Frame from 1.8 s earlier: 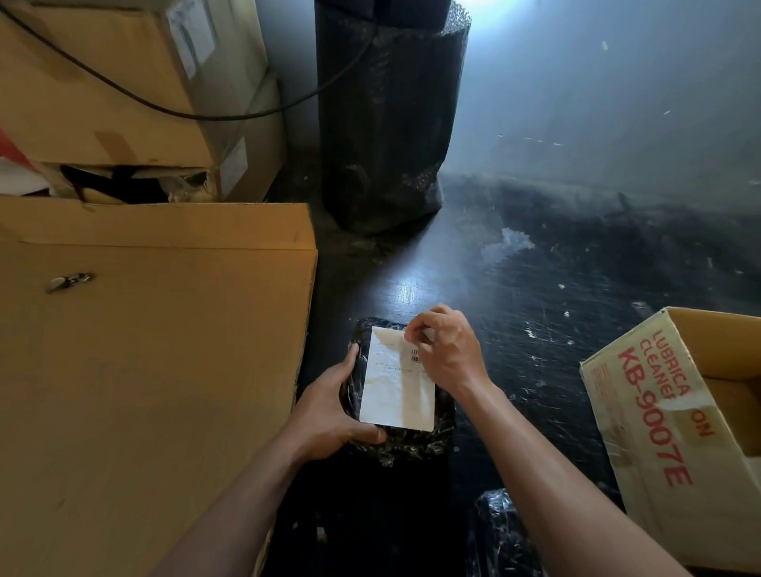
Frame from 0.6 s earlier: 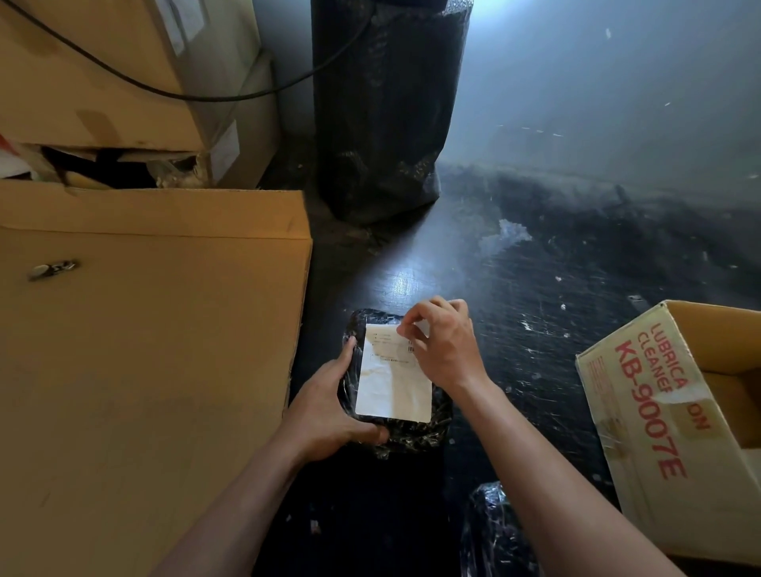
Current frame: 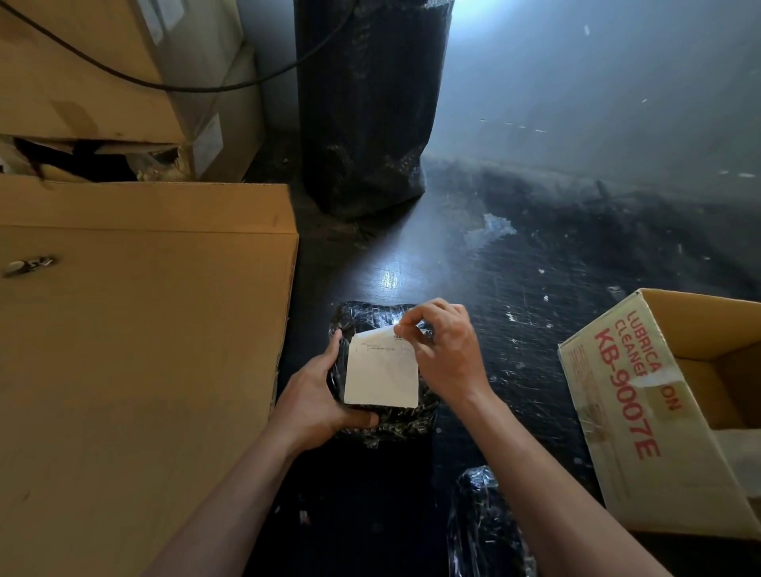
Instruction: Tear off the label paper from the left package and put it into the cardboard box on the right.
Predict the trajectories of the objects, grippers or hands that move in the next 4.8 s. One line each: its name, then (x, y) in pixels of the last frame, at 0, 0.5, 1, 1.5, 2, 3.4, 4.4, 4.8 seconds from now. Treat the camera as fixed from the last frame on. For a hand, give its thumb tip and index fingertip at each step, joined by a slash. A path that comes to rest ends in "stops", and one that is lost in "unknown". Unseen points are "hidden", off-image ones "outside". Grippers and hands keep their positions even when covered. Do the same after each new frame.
white paper label: (382, 369) (390, 374) (394, 379) (399, 379) (406, 366) outside outside outside
black plastic-wrapped package: (383, 365) (390, 374) (391, 377) (391, 377) (391, 377) (401, 381) stops
left hand: (378, 425)/(338, 324) (390, 429)/(343, 327) (393, 430)/(342, 334) (385, 433)/(346, 343) (386, 435)/(341, 337) outside/(753, 400) outside/(722, 400) (753, 449)/(711, 397)
right hand: (398, 329)/(400, 329) (403, 329)/(401, 324) (414, 337)/(411, 332) (440, 335)/(439, 332) (445, 316)/(448, 289) outside outside outside

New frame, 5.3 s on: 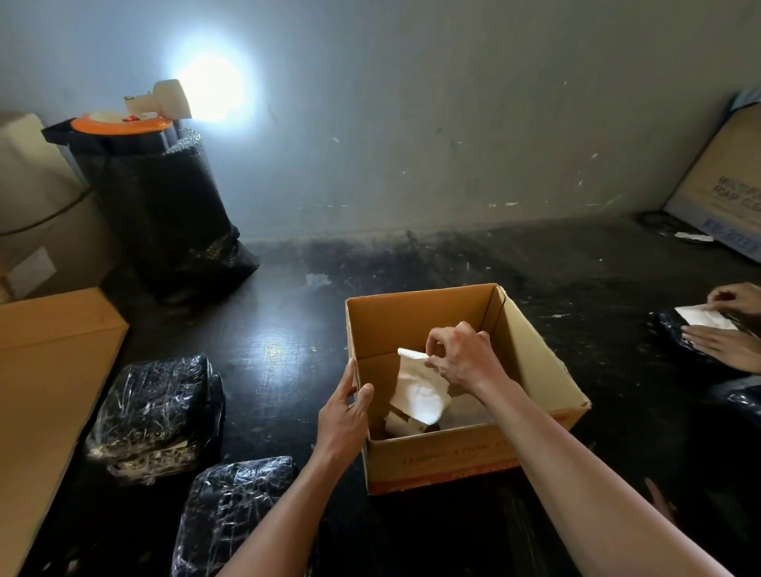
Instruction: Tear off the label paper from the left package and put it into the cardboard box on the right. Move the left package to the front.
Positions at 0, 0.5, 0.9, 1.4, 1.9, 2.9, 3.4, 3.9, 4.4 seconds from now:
white paper label: (421, 388) (432, 388) (412, 357) (392, 405) (392, 405) hidden hidden hidden hidden
black plastic-wrapped package: (153, 408) (153, 408) (153, 408) (153, 408) (153, 408) (154, 406) (165, 406) (123, 427) (81, 550)
left hand: (369, 379)/(352, 352) (369, 379)/(352, 353) (367, 380)/(351, 353) (369, 379)/(351, 352) (359, 377)/(349, 365) (124, 423)/(102, 401) (123, 440)/(107, 400) (55, 496)/(57, 420) outside
right hand: (423, 357)/(428, 352) (427, 353)/(425, 353) (419, 338)/(414, 332) (412, 338)/(407, 329) (385, 358)/(387, 336) (159, 419)/(194, 398) (133, 441)/(199, 377) (91, 482)/(156, 402) outside/(143, 507)

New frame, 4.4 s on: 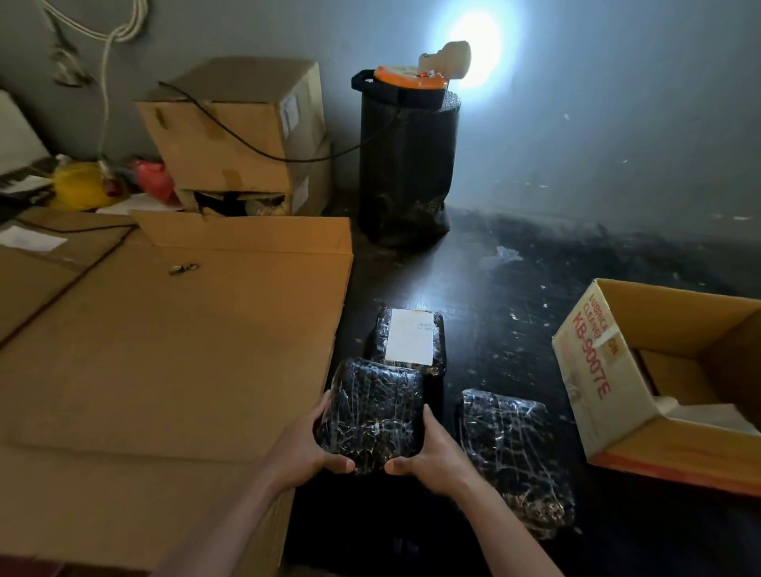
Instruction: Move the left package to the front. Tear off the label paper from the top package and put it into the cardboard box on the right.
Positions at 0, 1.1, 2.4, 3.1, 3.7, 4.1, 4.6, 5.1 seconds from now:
black plastic-wrapped package: (372, 415) (377, 461) (373, 480) stops
left hand: (361, 472)/(334, 389) (345, 406)/(332, 376) (395, 368)/(374, 319) (395, 369)/(376, 316) (394, 369)/(377, 318) (401, 368)/(377, 318) stops
right hand: (383, 460)/(429, 400) (386, 428)/(415, 392) (407, 356)/(407, 337) (404, 335)/(403, 338) (406, 313)/(400, 308) (407, 307)/(403, 306) (408, 313)/(405, 310) (412, 310)/(408, 314)

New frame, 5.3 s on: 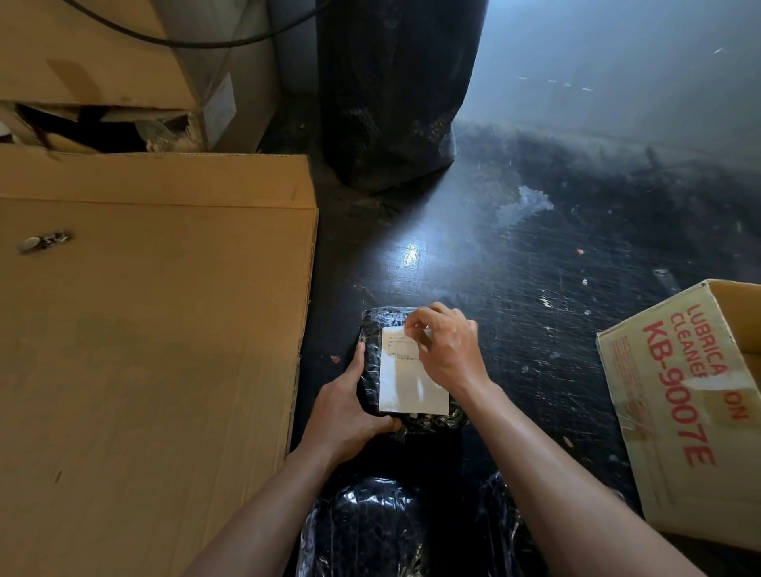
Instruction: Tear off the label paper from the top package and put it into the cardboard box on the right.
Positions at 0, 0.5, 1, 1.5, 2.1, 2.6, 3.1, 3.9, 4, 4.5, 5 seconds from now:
white paper label: (414, 371) (413, 375) (412, 382) (412, 388) (416, 397) (421, 405) (429, 404) (434, 359) (436, 365) (473, 385) outside
left hand: (403, 425)/(360, 337) (404, 427)/(359, 338) (402, 427)/(359, 337) (405, 426)/(358, 337) (407, 426)/(359, 337) (408, 424)/(360, 337) (407, 424)/(359, 336) (404, 426)/(358, 337) (404, 425)/(358, 336) (403, 410)/(366, 336) (577, 421)/(577, 362)
right hand: (413, 328)/(408, 329) (413, 338)/(407, 338) (425, 347)/(417, 349) (424, 359)/(419, 359) (435, 366)/(429, 369) (443, 378)/(436, 383) (461, 371)/(451, 374) (461, 329)/(451, 325) (463, 339)/(451, 333) (505, 365)/(500, 357) outside

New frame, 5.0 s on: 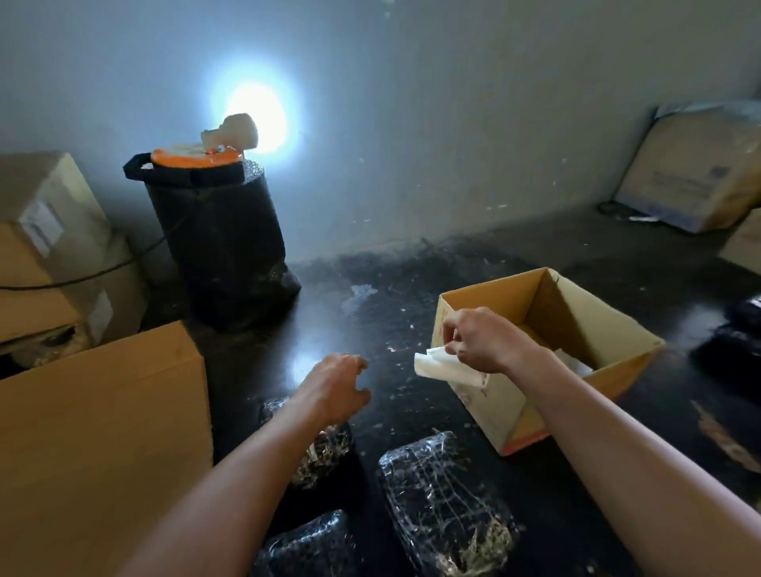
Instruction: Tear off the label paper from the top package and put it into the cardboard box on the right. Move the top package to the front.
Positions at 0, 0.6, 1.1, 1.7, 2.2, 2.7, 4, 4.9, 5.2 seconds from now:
white paper label: (451, 368) (540, 333) (527, 349) (514, 339) (510, 364) (510, 364) hidden hidden hidden
black plastic-wrapped package: (309, 443) (309, 443) (309, 443) (309, 443) (309, 443) (309, 443) (305, 429) (283, 432) (288, 524)
left hand: (373, 386)/(367, 359) (493, 337)/(479, 321) (497, 340)/(474, 323) (493, 342)/(469, 326) (494, 341)/(467, 324) (502, 336)/(482, 336) (287, 447)/(255, 433) (281, 486)/(226, 430) outside/(218, 523)
right hand: (446, 346)/(441, 338) (532, 319)/(530, 313) (520, 333)/(521, 332) (511, 328)/(514, 325) (516, 328)/(521, 327) (508, 328)/(503, 319) (321, 446)/(332, 393) (314, 481)/(317, 399) outside/(321, 478)

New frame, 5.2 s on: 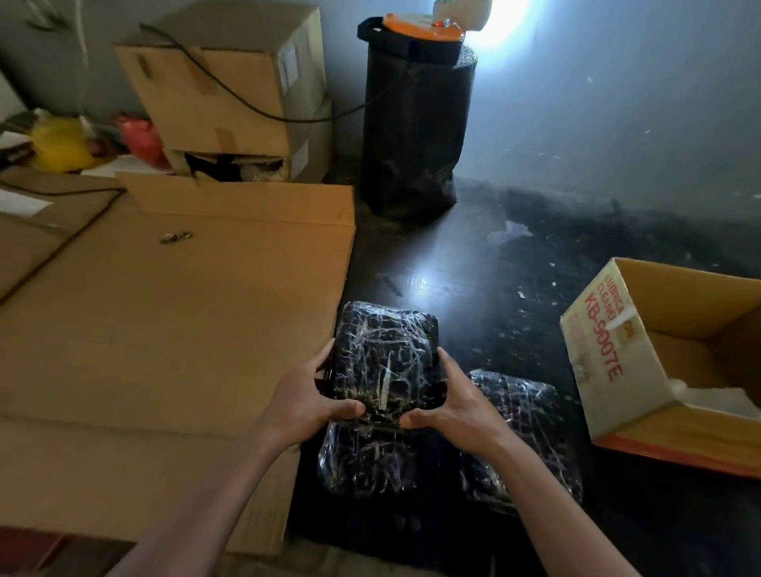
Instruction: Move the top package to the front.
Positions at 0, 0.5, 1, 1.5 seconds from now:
black plastic-wrapped package: (385, 363) (373, 448) (373, 435) (374, 438)
left hand: (371, 411)/(340, 333) (359, 507)/(323, 414) (358, 481)/(326, 399) (358, 479)/(321, 402)
right hand: (399, 421)/(424, 346) (383, 513)/(433, 429) (385, 494)/(434, 417) (385, 492)/(436, 423)

